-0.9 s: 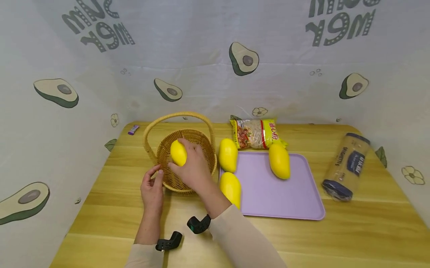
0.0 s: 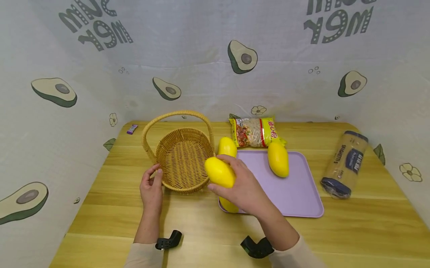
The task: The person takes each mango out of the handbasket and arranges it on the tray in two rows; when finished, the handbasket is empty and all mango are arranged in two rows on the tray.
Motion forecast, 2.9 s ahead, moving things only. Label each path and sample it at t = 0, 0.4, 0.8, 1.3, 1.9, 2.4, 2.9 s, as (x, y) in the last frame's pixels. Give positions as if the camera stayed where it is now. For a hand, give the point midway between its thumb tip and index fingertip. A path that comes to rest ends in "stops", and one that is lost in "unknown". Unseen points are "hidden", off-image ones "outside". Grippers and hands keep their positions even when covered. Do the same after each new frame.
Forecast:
yellow mango: (220, 172) (261, 173) (278, 177) (283, 189) (283, 194) stops
right hand: (221, 171) (267, 166) (284, 172) (291, 180) (291, 183) (292, 183) (297, 181)

